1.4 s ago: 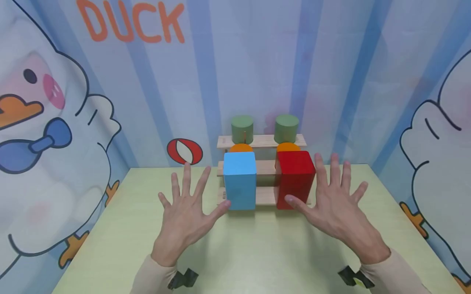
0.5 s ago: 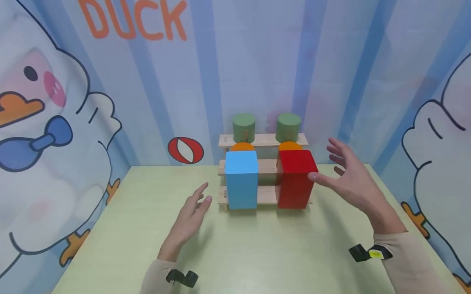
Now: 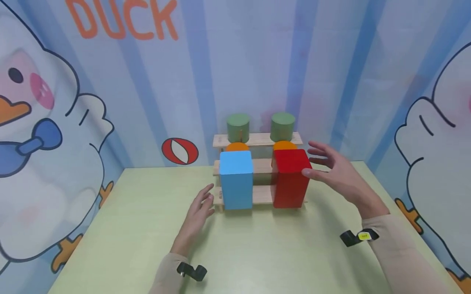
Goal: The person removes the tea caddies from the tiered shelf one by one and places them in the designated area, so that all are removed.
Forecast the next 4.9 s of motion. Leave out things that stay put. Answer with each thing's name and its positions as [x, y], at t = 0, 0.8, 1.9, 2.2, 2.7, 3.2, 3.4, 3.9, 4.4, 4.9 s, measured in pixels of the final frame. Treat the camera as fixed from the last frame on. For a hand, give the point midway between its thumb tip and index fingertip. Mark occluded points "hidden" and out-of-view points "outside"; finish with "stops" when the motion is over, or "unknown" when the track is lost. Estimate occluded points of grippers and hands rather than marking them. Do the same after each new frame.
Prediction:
red rectangular tea caddy: [291, 178] [291, 179] [292, 180] [302, 176] [325, 163] [347, 150] [352, 149] [358, 145] [363, 148] [366, 153]
right hand: [300, 155] [293, 160] [294, 165] [305, 161] [331, 147] [350, 135] [353, 134] [360, 131] [363, 135] [364, 138]

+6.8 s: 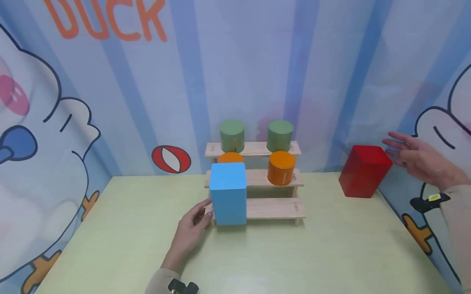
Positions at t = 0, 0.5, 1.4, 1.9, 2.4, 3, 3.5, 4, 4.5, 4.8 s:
right hand: [375, 142] [373, 123] [322, 112] [282, 135] [262, 148] [248, 159] [243, 164] [239, 170] stops

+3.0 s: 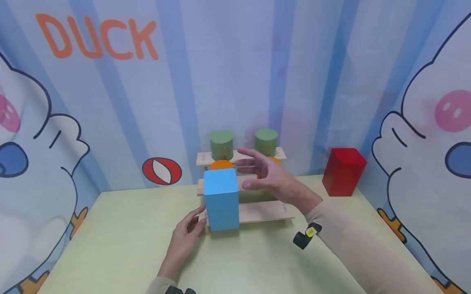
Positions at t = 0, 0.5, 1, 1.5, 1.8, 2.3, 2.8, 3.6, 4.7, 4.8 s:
blue rectangular tea caddy: [222, 199] [222, 199] [222, 199] [222, 199] [222, 199] [222, 199] [222, 200] [222, 201] [227, 200] [232, 195]
right hand: [238, 164] [234, 169] [230, 175] [228, 177] [228, 178] [227, 178] [228, 179] [228, 180] [234, 179] [237, 173]

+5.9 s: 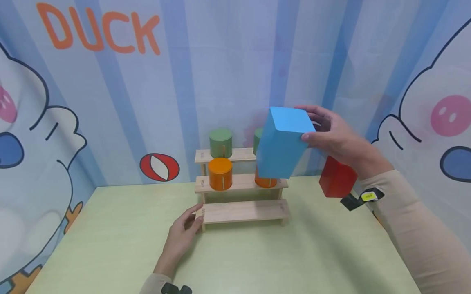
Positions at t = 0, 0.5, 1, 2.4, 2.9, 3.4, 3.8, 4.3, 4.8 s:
blue rectangular tea caddy: [283, 143] [308, 141] [315, 146] [306, 169] [305, 176] [305, 179] [305, 177] stops
right hand: [292, 124] [313, 124] [318, 129] [307, 152] [305, 158] stops

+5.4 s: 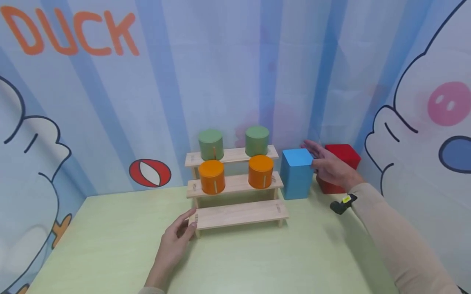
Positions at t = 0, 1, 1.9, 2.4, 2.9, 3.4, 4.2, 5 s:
right hand: [300, 153] [302, 127] [271, 151] [263, 158] [259, 160] [258, 163] [258, 163] [262, 163]

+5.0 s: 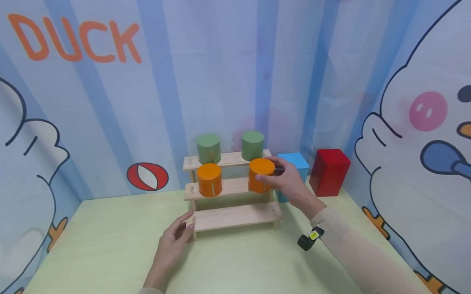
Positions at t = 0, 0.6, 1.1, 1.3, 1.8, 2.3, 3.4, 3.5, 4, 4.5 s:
orange round tea caddy: [261, 176] [282, 169] [303, 167] [309, 166] [325, 169] [335, 178] [337, 195] [337, 195] [335, 198] [338, 199]
right hand: [258, 165] [277, 160] [297, 157] [303, 156] [317, 159] [328, 167] [329, 183] [329, 184] [329, 186] [331, 187]

